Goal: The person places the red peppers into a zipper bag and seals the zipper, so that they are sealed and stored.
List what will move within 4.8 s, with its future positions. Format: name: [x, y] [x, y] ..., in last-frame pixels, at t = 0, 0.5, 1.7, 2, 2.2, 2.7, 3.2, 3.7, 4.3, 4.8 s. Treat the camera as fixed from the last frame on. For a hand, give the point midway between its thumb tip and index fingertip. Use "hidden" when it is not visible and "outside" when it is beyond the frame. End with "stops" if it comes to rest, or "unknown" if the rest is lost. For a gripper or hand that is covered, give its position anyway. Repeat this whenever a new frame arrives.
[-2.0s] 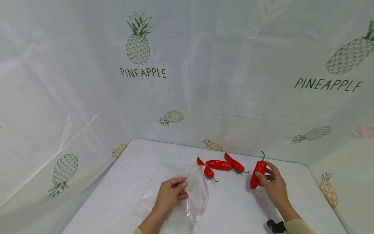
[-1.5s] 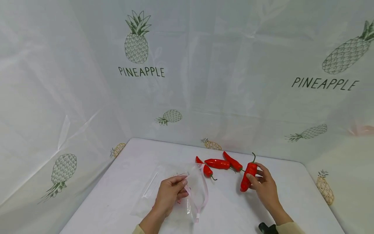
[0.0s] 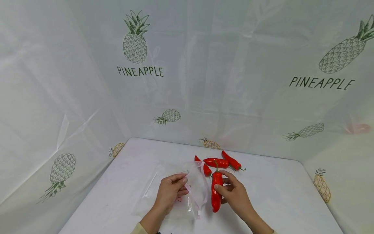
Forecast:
red pepper: [217, 191] [209, 199] [202, 188] [200, 188] [198, 188] [198, 188] [198, 188] [198, 189] [195, 189] [190, 191]
left hand: [188, 179] [189, 179] [195, 185] [194, 183] [193, 182] [191, 178] [192, 179] [191, 179] [192, 179] [188, 178]
right hand: [217, 181] [209, 189] [204, 178] [200, 180] [198, 181] [199, 182] [199, 182] [198, 183] stops

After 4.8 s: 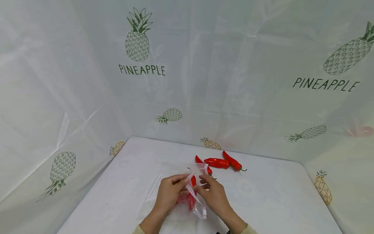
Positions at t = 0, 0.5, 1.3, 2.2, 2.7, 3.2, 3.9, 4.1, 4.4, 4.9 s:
clear zipper bag with pink seal: [175, 194] [173, 193] [170, 192] [168, 192] [168, 192] [168, 193] stops
red pepper: [191, 191] [183, 192] stops
red pepper: [204, 166] [204, 166] [204, 166] [202, 166] [203, 169] [205, 172] [210, 167] [211, 167] [213, 167] [215, 170]
left hand: [189, 178] [185, 178] [183, 178] [182, 178] [182, 178] [183, 178] stops
right hand: [197, 185] [206, 173] [210, 161] [203, 162] [203, 167] [207, 172] [213, 165] [213, 163] [215, 163] [217, 166]

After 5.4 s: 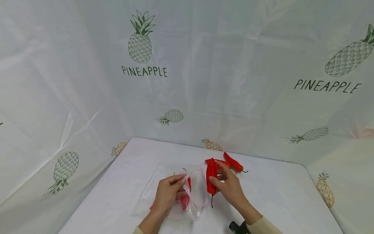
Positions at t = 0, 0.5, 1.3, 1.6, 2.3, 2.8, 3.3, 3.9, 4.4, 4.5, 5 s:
red pepper: [212, 177] [204, 189] [202, 193] [201, 186] [193, 187] [188, 190] stops
left hand: [187, 179] [187, 179] [194, 185] [197, 189] [192, 180] stops
right hand: [213, 173] [203, 184] [201, 188] [202, 180] [199, 180] [199, 181] [202, 178] [211, 173] [217, 167] [218, 167] [221, 161]

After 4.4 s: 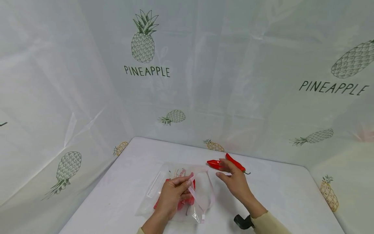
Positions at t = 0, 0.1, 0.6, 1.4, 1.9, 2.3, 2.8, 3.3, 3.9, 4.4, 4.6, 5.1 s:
red pepper: [220, 165] [220, 165] [220, 165] [220, 165] [218, 164] [217, 164] [217, 163] [221, 164] [224, 170] [226, 173] stops
right hand: [219, 169] [220, 168] [223, 162] [221, 162] [221, 165] [218, 163] [220, 162] [223, 164] [227, 166] [230, 167] stops

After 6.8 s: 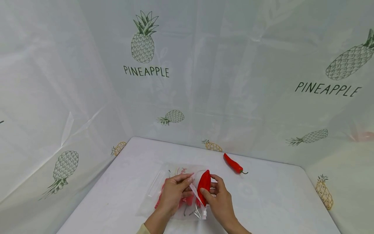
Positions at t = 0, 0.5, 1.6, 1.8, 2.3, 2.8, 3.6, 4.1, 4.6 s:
red pepper: [204, 188] [201, 190] [195, 189] stops
right hand: [206, 184] [203, 187] [201, 183] [202, 184] [204, 183] [206, 183] [217, 174] [223, 169] [226, 167]

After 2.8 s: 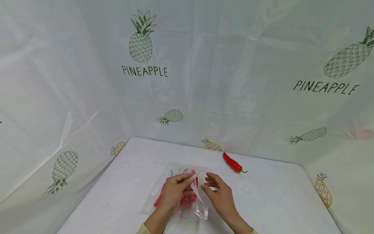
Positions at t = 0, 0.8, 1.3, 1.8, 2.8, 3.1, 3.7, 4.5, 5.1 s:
right hand: [205, 182] [216, 173] [222, 168] [225, 166] [235, 154] [235, 153] [235, 155] [233, 160] [228, 165]

